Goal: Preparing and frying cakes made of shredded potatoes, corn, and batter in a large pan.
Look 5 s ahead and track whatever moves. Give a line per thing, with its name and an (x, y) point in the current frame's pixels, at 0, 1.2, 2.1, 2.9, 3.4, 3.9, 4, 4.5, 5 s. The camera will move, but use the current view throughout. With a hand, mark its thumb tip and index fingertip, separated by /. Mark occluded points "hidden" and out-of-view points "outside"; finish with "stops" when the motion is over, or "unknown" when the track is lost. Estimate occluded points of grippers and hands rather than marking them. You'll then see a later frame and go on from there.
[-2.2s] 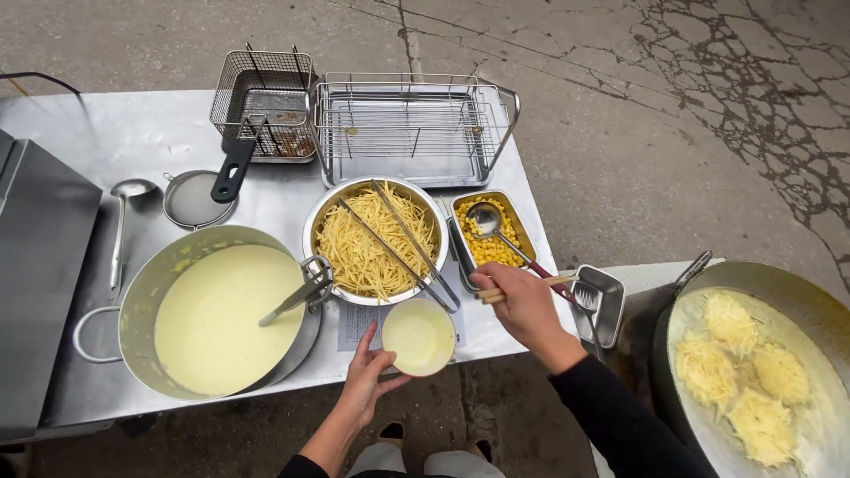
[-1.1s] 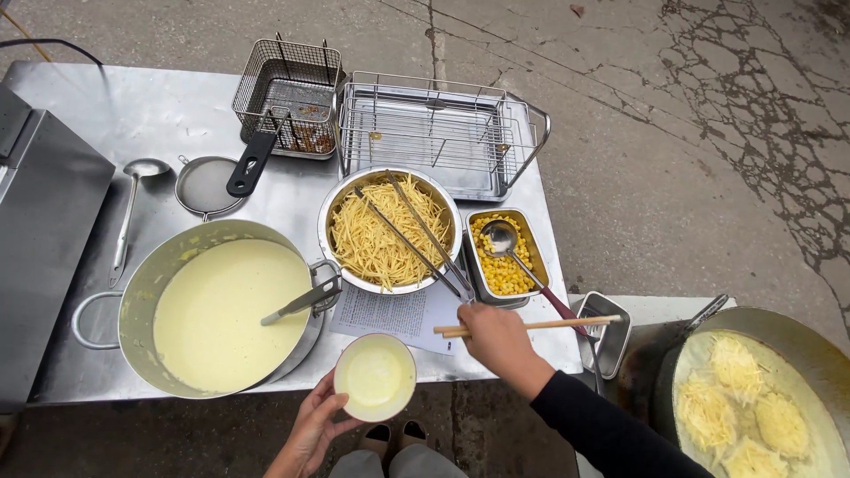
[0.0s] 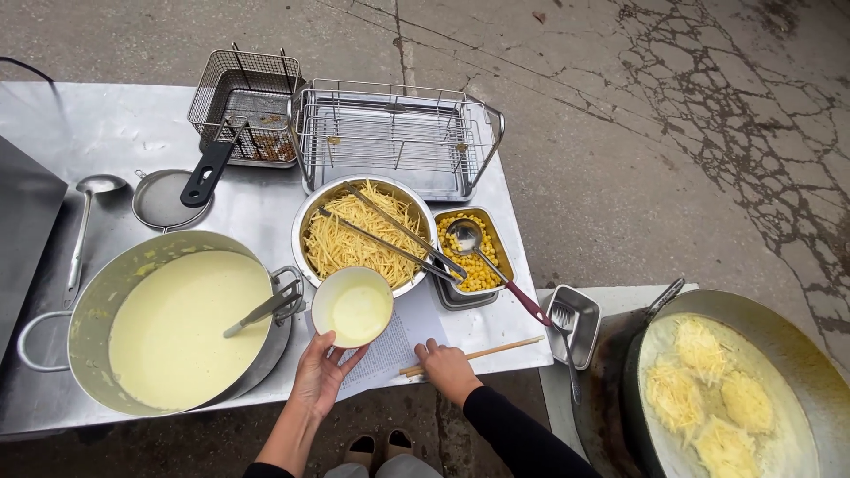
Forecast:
small ceramic bowl: (352, 307) (469, 276) (491, 321) (500, 250) (475, 244) (432, 232) (432, 229) (466, 230) (422, 249)
pair of wooden chopsticks: (471, 356) (593, 282) (560, 266) (644, 344) (603, 312) (580, 323) (549, 285) (608, 320) (513, 286)
red-handled ladle: (497, 270) (512, 243) (516, 260) (555, 262) (553, 233) (500, 269) (509, 264) (537, 238) (468, 276)
left hand: (336, 337)/(336, 324) (448, 297)/(454, 281) (477, 337)/(455, 318) (485, 267)/(467, 263) (451, 257)/(429, 246) (425, 251)/(388, 240) (426, 249)/(386, 237) (448, 243)/(424, 238) (411, 269)/(381, 260)
right hand: (433, 364)/(426, 358) (540, 268)/(523, 248) (540, 280)/(530, 272) (587, 327)/(580, 303) (574, 297)/(575, 265) (524, 299)/(515, 283) (535, 298)/(524, 280) (561, 299)/(557, 266) (500, 288)/(498, 294)

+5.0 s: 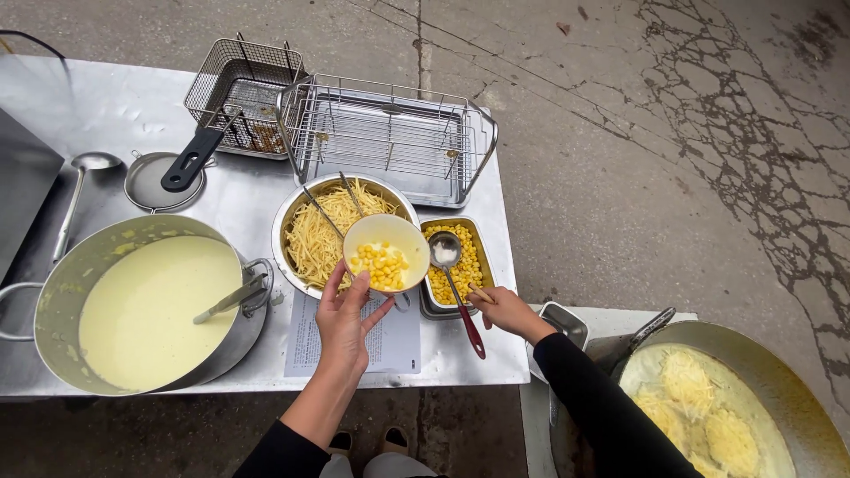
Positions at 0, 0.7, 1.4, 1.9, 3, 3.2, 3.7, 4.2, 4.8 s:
small ceramic bowl: (385, 254) (333, 260) (222, 324) outside outside outside (27, 314) (5, 322) outside
pair of wooden chopsticks: (487, 299) (515, 265) (483, 253) (262, 249) (255, 289) (217, 289) (258, 343) (233, 362) (192, 304)
black-handled batter ladle: (230, 300) (230, 300) (230, 300) (245, 305) (250, 288) (217, 263) (192, 271) (203, 271) (208, 325)
left hand: (368, 273)/(344, 261) (317, 289)/(296, 280) (183, 375)/(184, 337) outside outside outside outside outside outside
right hand: (473, 300)/(472, 305) (466, 257)/(473, 260) (416, 244)/(424, 241) (216, 303)/(226, 291) (231, 317)/(237, 304) (190, 317)/(188, 297) (204, 350)/(144, 322) (162, 330)/(155, 307) (192, 308)/(234, 315)

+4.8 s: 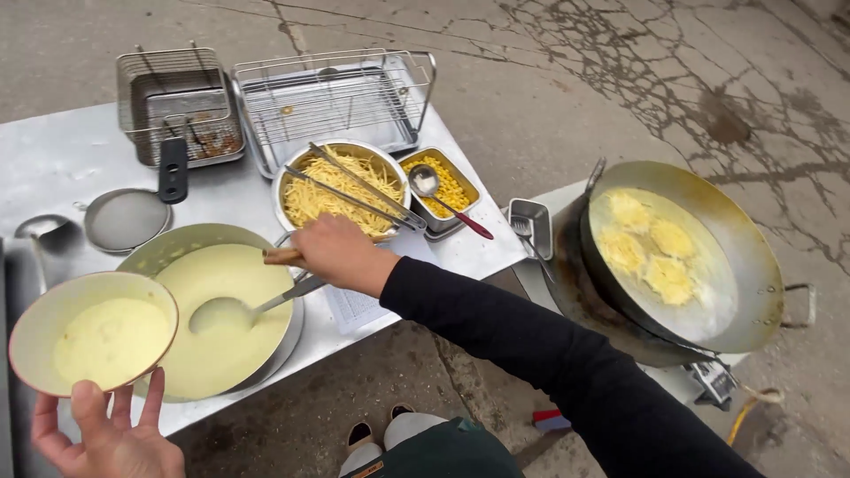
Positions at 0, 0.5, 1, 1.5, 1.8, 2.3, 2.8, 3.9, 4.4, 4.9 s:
small ceramic bowl: (93, 333) (504, 243) (528, 229) (459, 247) (419, 269) (387, 289) (360, 288) (353, 282) stops
pair of wooden chopsticks: (283, 256) (610, 219) (644, 203) (571, 235) (548, 252) (490, 273) (422, 279) (429, 272) stops
metal tongs: (359, 189) (359, 189) (359, 189) (359, 189) (359, 189) (359, 189) (359, 189) (556, 183) (707, 227) (689, 191)
left hand: (94, 381)/(59, 386) (490, 249)/(470, 233) (529, 228)/(509, 214) (456, 257)/(438, 247) (415, 282)/(395, 275) (383, 302)/(368, 300) (355, 306)/(344, 312) (481, 299)/(478, 289) unknown
right hand: (287, 258)/(320, 254) (599, 209)/(593, 217) (624, 204)/(616, 206) (576, 218)/(566, 231) (547, 243)/(537, 253) (501, 268)/(491, 274) (444, 305)/(421, 294) (553, 259)/(559, 238) (716, 254)/(708, 254) (708, 221)/(696, 209)

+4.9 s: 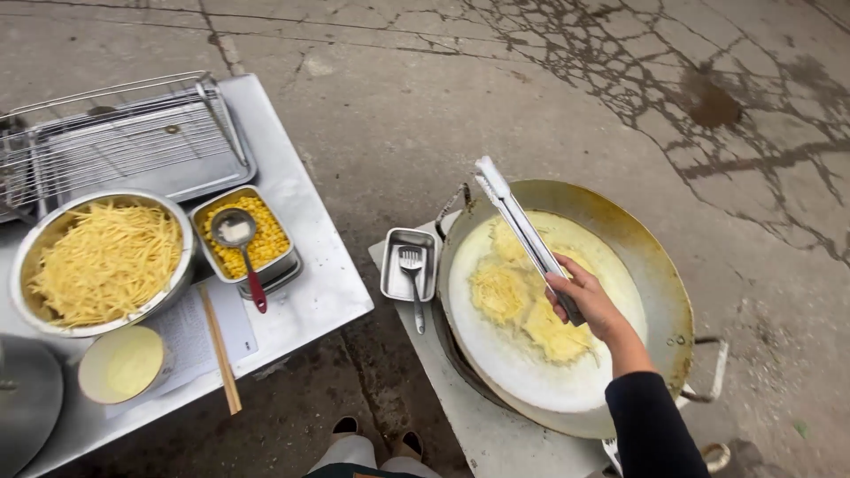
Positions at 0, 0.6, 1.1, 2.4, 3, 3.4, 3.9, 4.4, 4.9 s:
metal tongs: (529, 239) (188, 293) (329, 257) (458, 315) (463, 302) (471, 308) (470, 314) (474, 324) (470, 324)
slotted metal spatula: (413, 283) (414, 282) (421, 268) (567, 295) (555, 295) (547, 296) (545, 297) (567, 311) (587, 294)
shredded potato fritter: (501, 293) (501, 293) (501, 293) (501, 293) (509, 290) (507, 288) (516, 287) stops
left hand: (533, 435)/(534, 422) (269, 336)/(273, 344) (325, 269)/(352, 276) (463, 324)/(467, 333) (468, 313)/(474, 318) (476, 315)/(481, 322) (475, 324)/(482, 332) (477, 334)/(484, 339) (473, 332)/(482, 338)
right hand: (545, 281)/(540, 261) (404, 313)/(432, 312) (427, 313)/(425, 314) (608, 303)/(601, 303) (584, 299)/(573, 299) (577, 300)/(568, 299) (574, 303)/(566, 301) (607, 319)/(599, 320) (639, 301)/(623, 304)

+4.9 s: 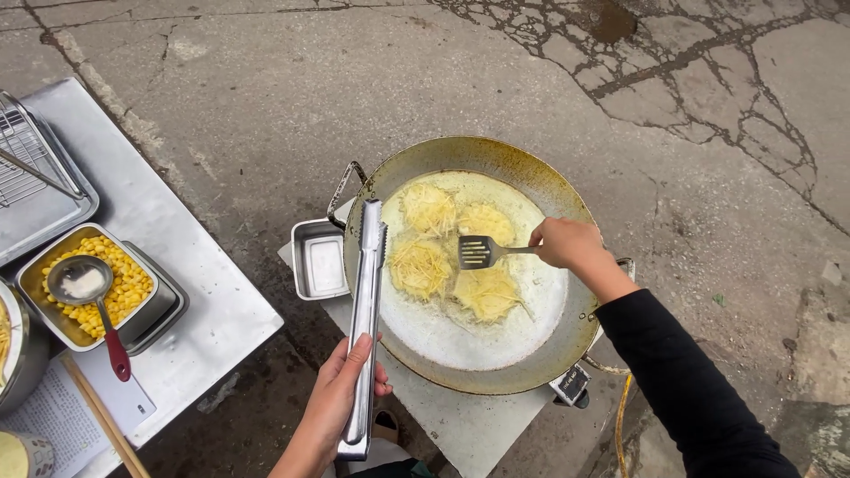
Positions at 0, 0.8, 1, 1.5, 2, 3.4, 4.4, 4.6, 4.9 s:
metal tongs: (364, 327) (341, 325) (347, 324) (355, 312) (351, 311) (390, 314) stops
slotted metal spatula: (498, 251) (484, 253) (474, 269) (467, 272) (484, 257) (549, 264) (519, 296) (489, 318) (467, 337)
shredded potato fritter: (486, 292) (486, 292) (486, 292) (486, 292) (486, 292) (486, 292) (463, 343) (457, 340) (462, 329)
left hand: (366, 337)/(384, 336) (343, 337)/(362, 335) (350, 332)/(369, 332) (356, 320)/(377, 316) (351, 318)/(371, 318) (393, 324)/(410, 322) (382, 322)/(400, 323) stops
right hand: (544, 248)/(531, 253) (524, 252)/(519, 252) (504, 267)/(496, 268) (489, 273)/(482, 272) (518, 264)/(513, 266) (596, 305)/(577, 282) (574, 300)/(557, 306) (546, 334)/(525, 330) (533, 372)/(506, 359)

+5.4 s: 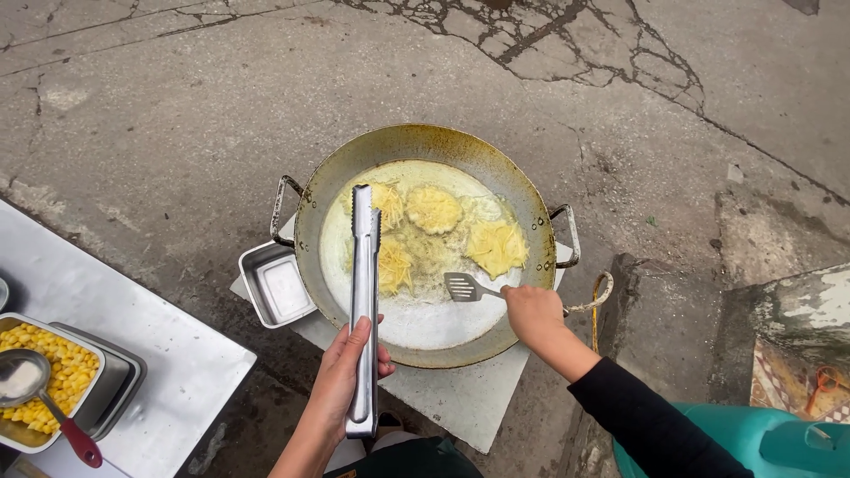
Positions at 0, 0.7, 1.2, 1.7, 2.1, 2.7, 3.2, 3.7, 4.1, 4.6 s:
metal tongs: (364, 308) (361, 308) (349, 309) (332, 308) (332, 303) (338, 303) (344, 307) (346, 321) (347, 325) (258, 363)
slotted metal spatula: (479, 288) (483, 246) (486, 242) (446, 265) (443, 227) (472, 237) (458, 246) (515, 259) (504, 243) (356, 287)
shredded potato fritter: (495, 247) (489, 225) (489, 225) (489, 225) (489, 225) (489, 225) (489, 225) (489, 225) (476, 215) (466, 231)
shredded potato fritter: (433, 208) (433, 208) (433, 208) (433, 208) (425, 190) stops
left hand: (366, 319)/(385, 315) (364, 318)/(384, 315) (352, 319)/(373, 315) (334, 316)/(356, 312) (333, 311)/(356, 308) (340, 310)/(362, 305) (345, 317)/(367, 313) (347, 330)/(368, 326) (352, 335)/(371, 330) (262, 376)/(286, 363)
right hand: (534, 306)/(514, 302) (533, 262)/(515, 261) (534, 256)/(514, 254) (455, 287)/(457, 274) (448, 241)/(450, 229) (500, 258)/(489, 242) (505, 295)/(485, 267) (559, 294)/(542, 270) (555, 281)/(530, 252) (401, 331)/(386, 314)

